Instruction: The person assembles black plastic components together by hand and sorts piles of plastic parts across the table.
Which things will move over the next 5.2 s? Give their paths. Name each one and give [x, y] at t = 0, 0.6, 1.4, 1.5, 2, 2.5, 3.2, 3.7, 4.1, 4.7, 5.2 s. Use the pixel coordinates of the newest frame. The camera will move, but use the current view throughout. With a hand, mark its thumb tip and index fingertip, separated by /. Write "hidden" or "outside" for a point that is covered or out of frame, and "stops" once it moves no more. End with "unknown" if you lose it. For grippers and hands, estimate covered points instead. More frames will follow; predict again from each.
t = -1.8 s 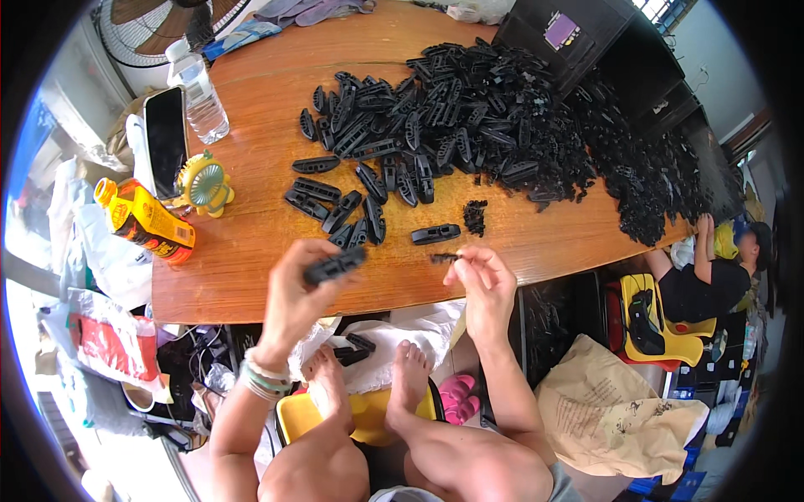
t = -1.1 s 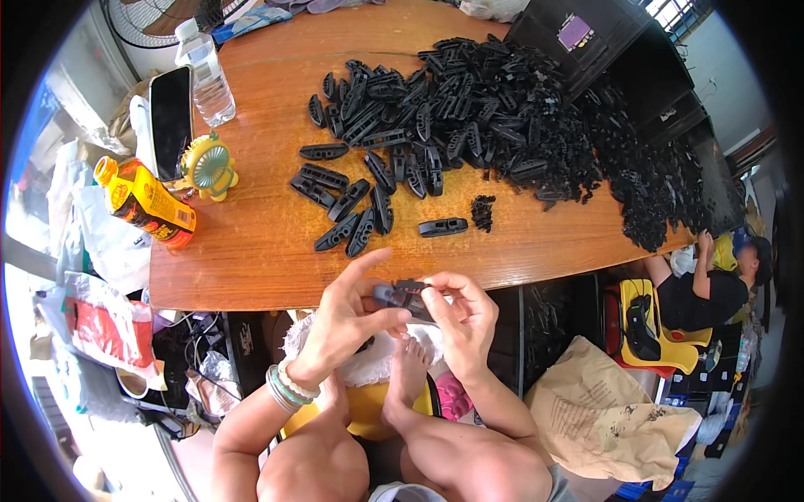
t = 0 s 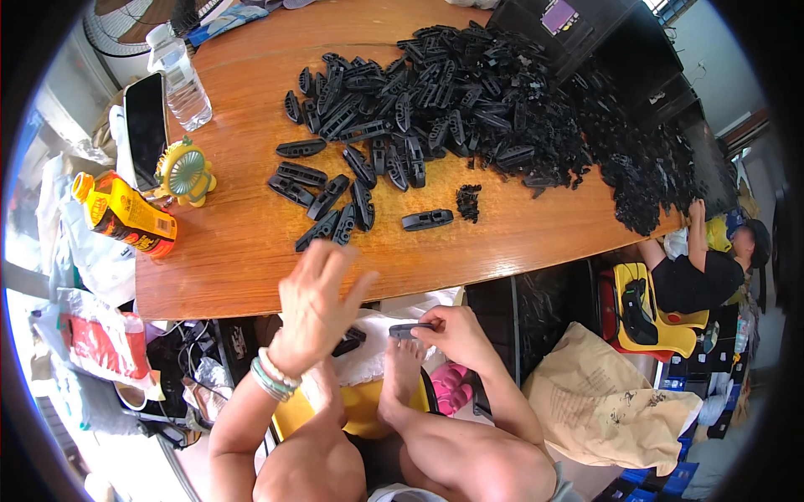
black oblong plastic housing: [344, 226] [344, 245] [385, 258] [381, 260] [378, 265] [381, 265] [378, 280] [380, 291] [377, 311] hidden hidden
black oblong plastic housing: [318, 231] [318, 231] [318, 231] [318, 231] [318, 231] [318, 231] [318, 231] [318, 231] [316, 229] [337, 241] [362, 266]
small black plastic insert: hidden hidden hidden hidden hidden [436, 226] [391, 276] [395, 290] hidden hidden hidden
small black plastic insert: hidden hidden hidden hidden hidden hidden hidden hidden hidden [387, 210] [379, 248]
left hand: [372, 281]/[360, 257] [330, 251]/[333, 239] [382, 268]/[377, 251] [378, 268]/[373, 251] [373, 275]/[368, 257] [375, 279]/[372, 256] [383, 286]/[383, 267] [383, 297]/[382, 285] [307, 246]/[303, 223] [334, 259]/[333, 237] [370, 284]/[360, 257]
right hand: [416, 322]/[415, 315] [466, 177]/[466, 175] [448, 183]/[440, 170] [463, 180]/[457, 170] [468, 193]/[467, 186] [440, 232]/[443, 222] [405, 279]/[405, 269] [399, 301]/[395, 283] [404, 305]/[403, 301] [400, 219]/[400, 212] [396, 258]/[395, 247]

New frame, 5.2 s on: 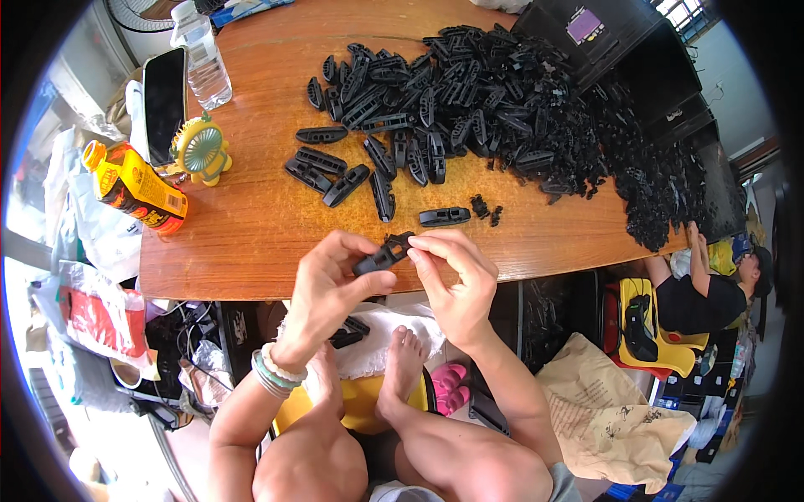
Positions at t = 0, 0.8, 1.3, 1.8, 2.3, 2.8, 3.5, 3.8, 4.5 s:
black oblong plastic housing: [383, 256] [376, 266] [405, 326] hidden hidden hidden hidden hidden hidden
black oblong plastic housing: [382, 196] [382, 196] [382, 196] [377, 206] [407, 260] [411, 265] [406, 282] [400, 279] hidden
small black plastic insert: [400, 240] [393, 265] hidden hidden hidden hidden hidden hidden hidden
small black plastic insert: hidden hidden hidden [479, 202] [460, 237] [422, 262] [419, 281] hidden hidden
left hand: [387, 276]/[378, 248] [387, 276]/[383, 260] [395, 233]/[387, 209] [364, 225]/[366, 213] [398, 277]/[391, 249] [410, 288]/[397, 267] [408, 295]/[409, 271] [400, 289]/[397, 270] [347, 196]/[339, 178]
right hand: [416, 252]/[416, 241] [410, 284]/[408, 263] [423, 326]/[421, 320] [482, 189]/[482, 185] [475, 237]/[466, 225] [433, 279]/[434, 262] [439, 287]/[438, 274] [421, 293]/[423, 271] [475, 221]/[475, 217]

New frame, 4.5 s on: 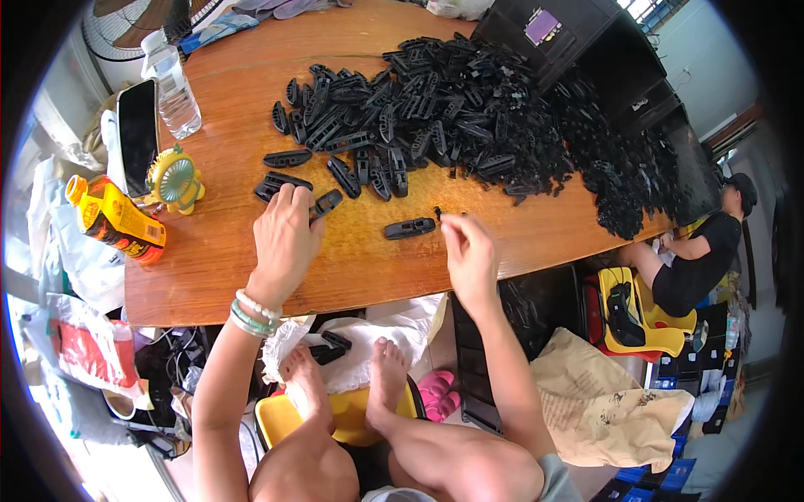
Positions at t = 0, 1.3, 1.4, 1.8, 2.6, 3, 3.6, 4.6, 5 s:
black oblong plastic housing: [322, 206] [372, 275] [372, 280] [399, 350] hidden hidden hidden hidden hidden
black oblong plastic housing: [269, 193] [269, 193] [269, 193] [269, 193] [379, 276] [388, 292] [383, 290] hidden hidden
black oblong plastic housing: [410, 228] [410, 228] [410, 228] [410, 228] [410, 228] [410, 228] [410, 228] [384, 254] [384, 272]
small black plastic insert: [438, 215] [383, 273] [383, 278] hidden hidden hidden hidden hidden hidden
small black plastic insert: [463, 223] [463, 223] [463, 223] [463, 223] [432, 262] [401, 284] [396, 290] hidden hidden
small black plastic insert: hidden hidden hidden hidden hidden hidden hidden [458, 175] [401, 264]
left hand: [318, 216]/[309, 200] [371, 282]/[365, 267] [373, 288]/[367, 273] [287, 219]/[293, 192] [384, 293]/[375, 271] [391, 300]/[382, 275] [384, 299]/[378, 279] [380, 267]/[374, 247] [382, 286]/[379, 262]
right hand: [442, 230]/[442, 227] [397, 287]/[398, 263] [393, 288]/[395, 267] [408, 347]/[404, 334] [441, 262]/[433, 249] [416, 286]/[412, 274] [401, 301]/[398, 279] [458, 183]/[465, 178] [417, 267]/[422, 257]

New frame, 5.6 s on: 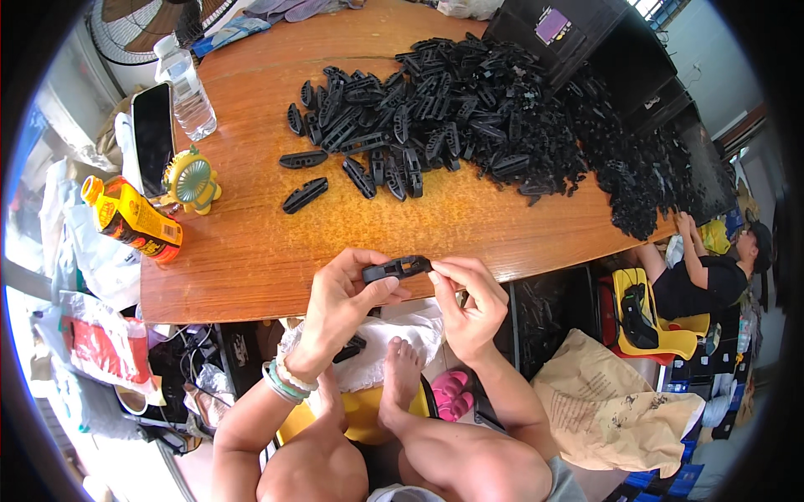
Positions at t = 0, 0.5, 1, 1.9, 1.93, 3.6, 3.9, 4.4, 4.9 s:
black oblong plastic housing: [396, 269] [396, 288] [397, 293] hidden hidden hidden hidden hidden hidden
small black plastic insert: [418, 264] [407, 287] hidden hidden hidden hidden hidden hidden hidden
pile of black plastic parts: [452, 110] [452, 110] [452, 110] [453, 96] [457, 97] [461, 139] [441, 149] [446, 138] [451, 125]
left hand: [393, 280]/[387, 261] [402, 305]/[395, 278] [394, 301]/[390, 286] [471, 212]/[477, 155] [466, 205]/[473, 150] [491, 231]/[503, 177] [456, 236]/[463, 181] [444, 315]/[478, 292] [441, 321]/[475, 307]
right hand: [429, 277]/[430, 267] [419, 293]/[419, 279] [409, 306]/[414, 289] [463, 111]/[463, 104] [459, 105]/[461, 96] [491, 140]/[503, 129] [452, 148]/[464, 133] [551, 154]/[553, 145] [557, 131]/[560, 127]

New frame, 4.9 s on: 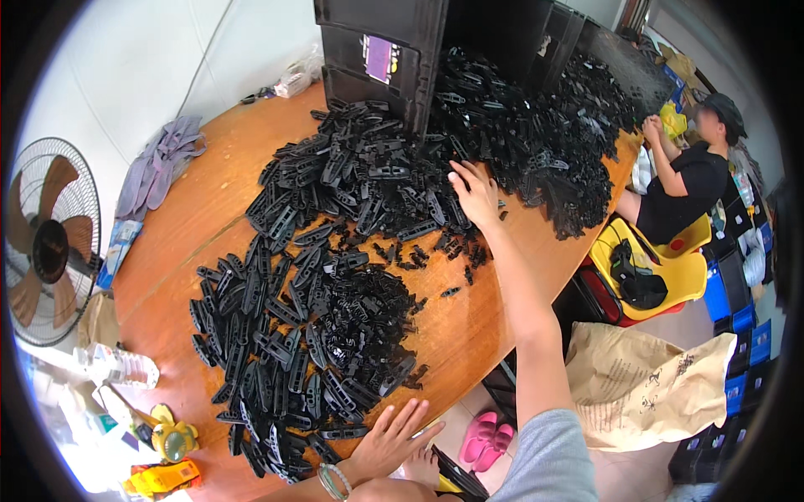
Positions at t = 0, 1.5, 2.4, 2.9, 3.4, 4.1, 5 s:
pile of black plastic parts: [333, 257] [350, 253] stops
flat black plastic piece: hidden hidden [503, 149] [484, 189] [469, 227] [506, 156] hidden
right hand: [450, 174]/[454, 163] [452, 151]/[446, 155] [508, 159]/[511, 150] [487, 184]/[487, 188] [485, 230]/[486, 224] [528, 172]/[518, 170] [451, 156]/[438, 156]

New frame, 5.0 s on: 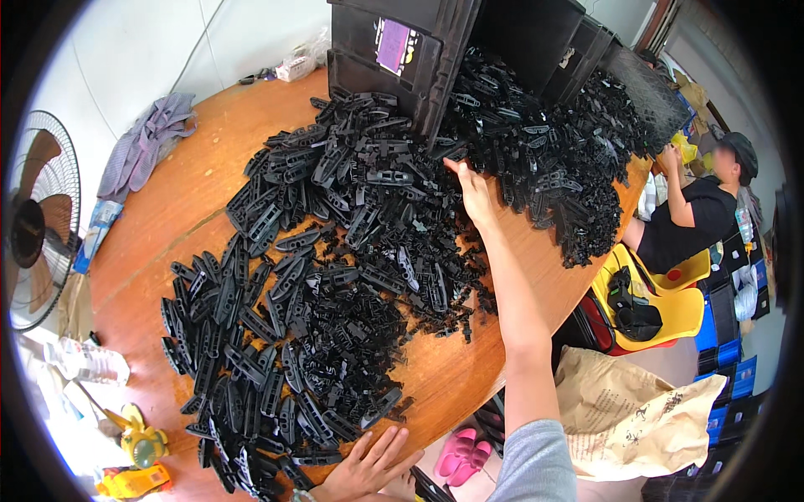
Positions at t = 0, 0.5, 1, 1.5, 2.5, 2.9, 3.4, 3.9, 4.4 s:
pile of black plastic parts: [339, 264] [340, 264] [323, 283] [301, 308] [280, 336] [280, 336] [295, 314] [286, 321] [284, 332]
left hand: [401, 484]/[420, 448] [398, 481]/[421, 446] [391, 468]/[420, 447] [397, 468]/[426, 444] [393, 472]/[421, 452] [396, 478]/[417, 451] [400, 472]/[423, 449] stops
right hand: [462, 161]/[446, 159] [436, 164]/[433, 163] [421, 162]/[409, 156] [360, 198]/[353, 190] [416, 192]/[398, 192] [474, 193]/[461, 187] [431, 171]/[432, 163] [420, 198]/[412, 186] [417, 242]/[397, 231]

